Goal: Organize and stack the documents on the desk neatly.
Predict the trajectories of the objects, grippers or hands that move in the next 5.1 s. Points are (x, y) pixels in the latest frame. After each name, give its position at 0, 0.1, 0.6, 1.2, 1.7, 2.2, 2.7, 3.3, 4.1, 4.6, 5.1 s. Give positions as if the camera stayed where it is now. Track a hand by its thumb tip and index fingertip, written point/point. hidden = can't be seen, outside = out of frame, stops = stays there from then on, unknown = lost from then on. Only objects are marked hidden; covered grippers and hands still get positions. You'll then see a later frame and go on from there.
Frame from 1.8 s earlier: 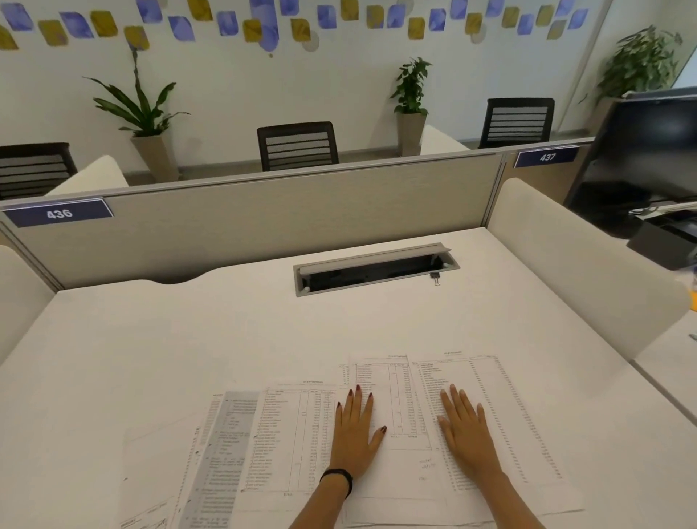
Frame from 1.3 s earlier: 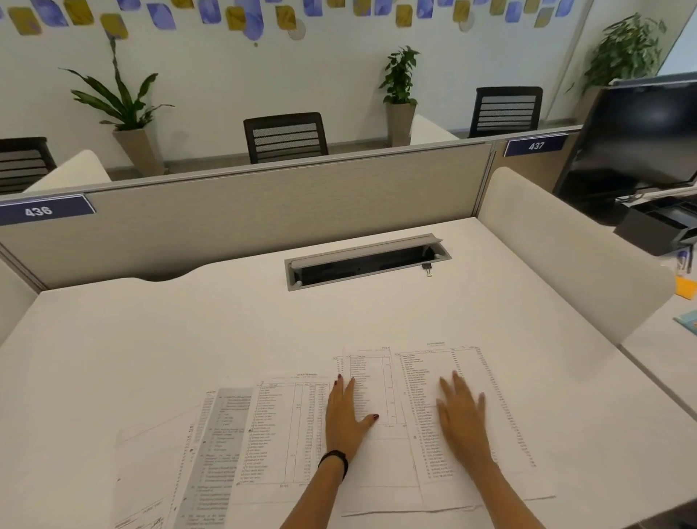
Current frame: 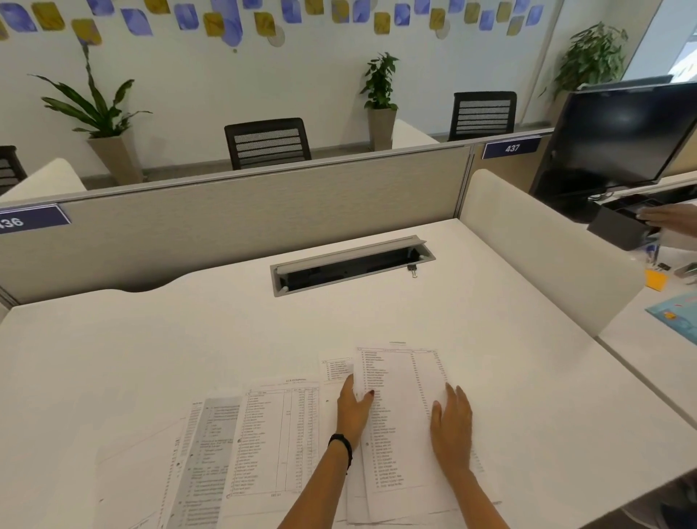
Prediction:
stack of printed list sheets: (405, 425) (404, 417) (407, 354) (406, 348) (401, 344) (404, 341) (413, 358) (399, 420) (375, 423) (375, 400) (386, 336)
white printed list sheet: (338, 376) (338, 376) (338, 376) (338, 376) (338, 376) (338, 376) (338, 376) (338, 376) (372, 441) (372, 424) hidden
left hand: (375, 388)/(366, 369) (376, 381)/(370, 362) (365, 324)/(365, 318) (369, 326)/(357, 311) (356, 352)/(356, 343) (357, 356)/(356, 343) (341, 382)/(348, 375) (326, 405)/(323, 391) (335, 404)/(324, 386) (339, 377)/(332, 356) (335, 331)/(331, 318)
right hand: (438, 406)/(448, 390) (439, 397)/(450, 381) (450, 349)/(447, 338) (443, 337)/(446, 323) (435, 357)/(437, 349) (434, 354)/(436, 349) (451, 355)/(451, 348) (437, 409)/(439, 397) (414, 424)/(422, 399) (424, 401)/(435, 378) (429, 355)/(426, 345)

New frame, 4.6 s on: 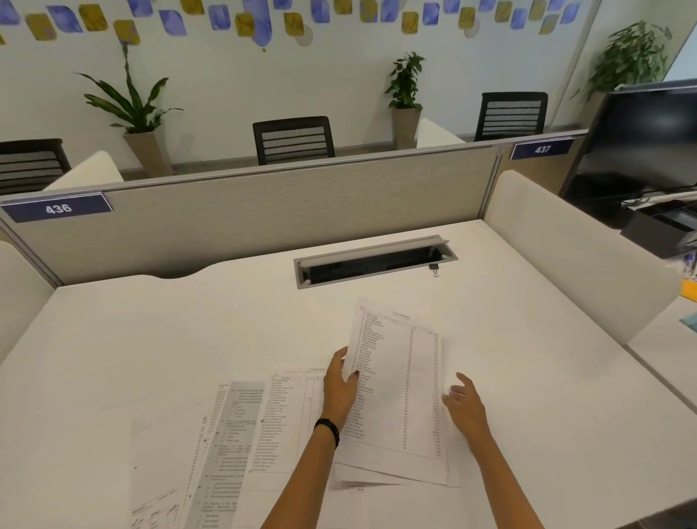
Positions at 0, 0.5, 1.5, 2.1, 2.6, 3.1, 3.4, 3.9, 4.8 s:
stack of printed list sheets: (396, 390) (411, 328) (403, 337) (396, 380) (389, 421) (383, 421) (367, 418) (355, 422) (346, 419)
white sheet with multi-column table: (290, 438) (290, 438) (290, 438) (290, 438) (293, 461) (288, 457) (285, 451) (287, 427) (314, 443)
gray shaded text sheet: (229, 450) (229, 450) (229, 450) (229, 450) (216, 470) (227, 473) (240, 464) (246, 459) (250, 456)
left hand: (360, 367)/(354, 347) (360, 322)/(356, 309) (353, 343)/(352, 329) (343, 363)/(339, 346) (286, 409)/(268, 392) (291, 423)/(256, 394) (301, 411)/(268, 385) (291, 403)/(276, 388) (302, 402)/(297, 386)
right hand: (444, 397)/(455, 375) (451, 351)/(448, 341) (442, 347)/(444, 336) (438, 357)/(436, 355) (426, 403)/(431, 389) (413, 410)/(418, 384) (400, 413)/(404, 386) (395, 409)/(405, 384) (385, 408)/(400, 381)

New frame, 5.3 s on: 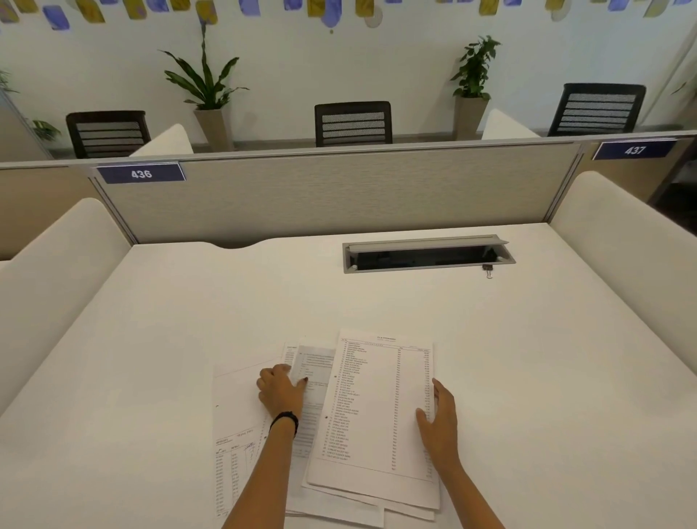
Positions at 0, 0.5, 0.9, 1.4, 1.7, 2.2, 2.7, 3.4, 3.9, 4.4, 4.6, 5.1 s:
stack of printed list sheets: (378, 412) (378, 412) (375, 414) (383, 350) (394, 306) (391, 325) (394, 330) (383, 399) (380, 420) (372, 420) (367, 421) (358, 426)
gray shaded text sheet: (309, 417) (319, 397) hidden hidden hidden hidden hidden hidden hidden hidden hidden hidden
white sheet with small table: (268, 431) (268, 431) (268, 431) (268, 431) (268, 431) (268, 431) (268, 431) (268, 431) (297, 426) (296, 428) (296, 425) (298, 383)
left hand: (306, 380)/(287, 371) (323, 369)/(316, 357) (340, 371)/(332, 352) (343, 314)/(332, 299) (342, 291)/(334, 282) (358, 313)/(345, 297) (362, 326)/(345, 309) (341, 371)/(328, 350) (298, 393)/(270, 383) (297, 392)/(274, 386) (300, 393)/(278, 386) (299, 387)/(298, 373)
right hand: (420, 411)/(435, 382) (419, 411)/(432, 383) (416, 409)/(427, 382) (429, 357)/(430, 342) (442, 322)/(443, 311) (429, 327)/(428, 323) (429, 336)/(428, 335) (417, 373)/(420, 363) (424, 391)/(428, 378) (415, 398)/(420, 378) (410, 401)/(416, 379) (398, 405)/(407, 380)

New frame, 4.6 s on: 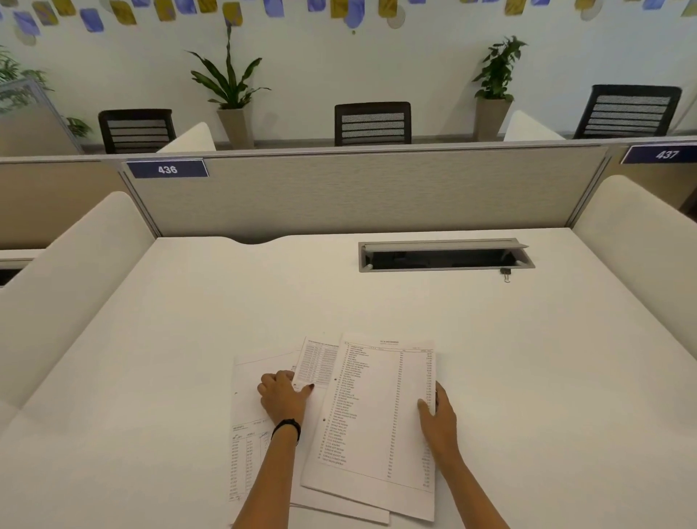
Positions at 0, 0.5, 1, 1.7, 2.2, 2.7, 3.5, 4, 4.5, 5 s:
stack of printed list sheets: (378, 419) (369, 423) (368, 423) (364, 424) (355, 416) (362, 353) (383, 327) (390, 333) stops
white sheet with small table: (311, 412) (317, 370) (311, 373) (305, 373) (303, 353) hidden hidden hidden hidden hidden
left hand: (312, 388)/(291, 380) (311, 381)/(311, 368) (321, 382)/(315, 375) (312, 379)/(312, 375) (320, 365)/(320, 374) (314, 322)/(317, 324) (343, 304)/(337, 294) (338, 292)/(324, 284) (336, 260)/(326, 253) (353, 303)/(345, 289)
right hand: (422, 401)/(429, 380) (409, 404)/(420, 380) (408, 404)/(419, 380) (404, 406)/(414, 381) (396, 398)/(402, 376) (404, 340)/(412, 323) (420, 321)/(422, 314) (425, 318)/(433, 307) (414, 330)/(421, 312) (421, 323)/(425, 327)

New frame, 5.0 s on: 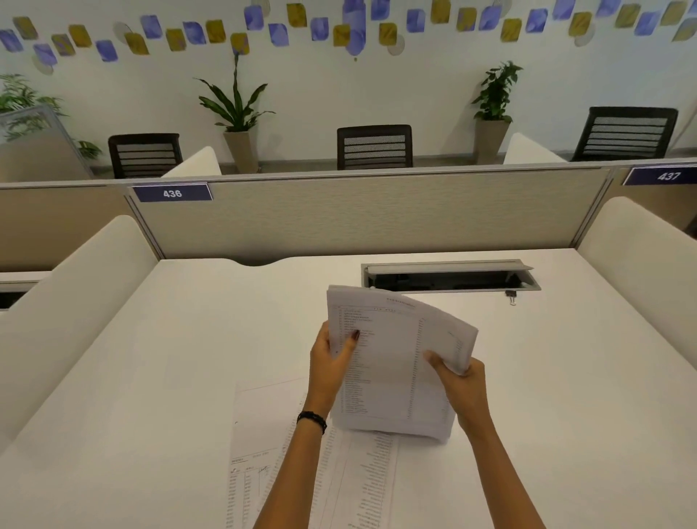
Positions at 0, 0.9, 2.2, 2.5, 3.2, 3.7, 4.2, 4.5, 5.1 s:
stack of printed list sheets: (395, 362) (389, 364) (385, 423) (382, 455) (368, 462) (361, 459) (358, 458) (358, 460) (360, 452)
white sheet with dense numeric columns: (343, 467) (343, 467) (343, 467) (343, 467) (294, 460) (270, 483) (269, 488) hidden hidden
white sheet with handwritten notes: (264, 454) (264, 454) (264, 454) (264, 454) (258, 460) (286, 394) (298, 388) (298, 388) hidden
left hand: (356, 331)/(348, 316) (352, 357)/(341, 345) (327, 383)/(331, 372) (327, 405)/(330, 394) (277, 432)/(254, 418) (303, 417)/(289, 405) (306, 422)/(291, 407) (308, 418)/(292, 404) (320, 403)/(320, 401)
right hand: (427, 353)/(430, 357) (415, 374)/(421, 369) (415, 399)/(417, 394) (416, 421)/(422, 406) (410, 441)/(433, 410) (394, 441)/(416, 407) (405, 439)/(420, 407) (405, 440)/(417, 409) (411, 428)/(417, 399)

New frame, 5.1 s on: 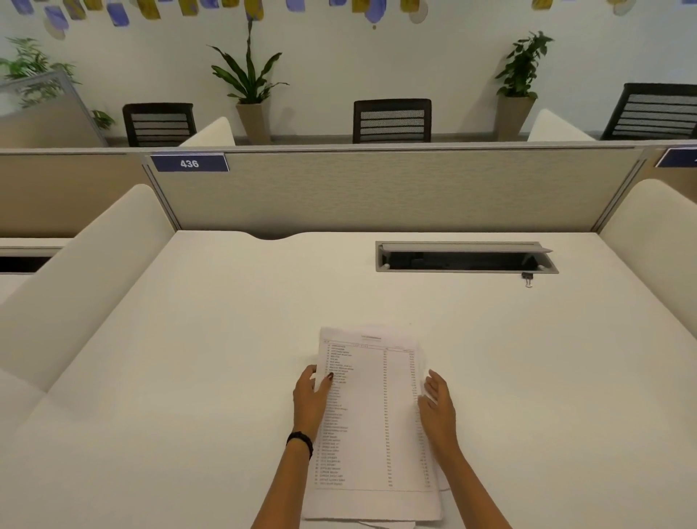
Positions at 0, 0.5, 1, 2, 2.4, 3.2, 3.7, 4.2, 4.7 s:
stack of printed list sheets: (371, 420) (388, 369) (391, 323) (398, 340) stops
left hand: (334, 373)/(334, 370) (340, 331)/(338, 328) (347, 303)/(335, 287) (348, 301)/(349, 299) (342, 258)/(341, 269) (360, 317)/(367, 315) (359, 321)/(358, 316) (356, 313)/(351, 306) (336, 269)/(342, 269)
right hand: (422, 400)/(429, 374) (435, 357)/(436, 346) (433, 325)/(436, 315) (423, 340)/(430, 347) (421, 345)/(429, 339) (423, 336)/(424, 350) (421, 332)/(429, 321) (421, 334)/(430, 333) (419, 345)/(427, 333)

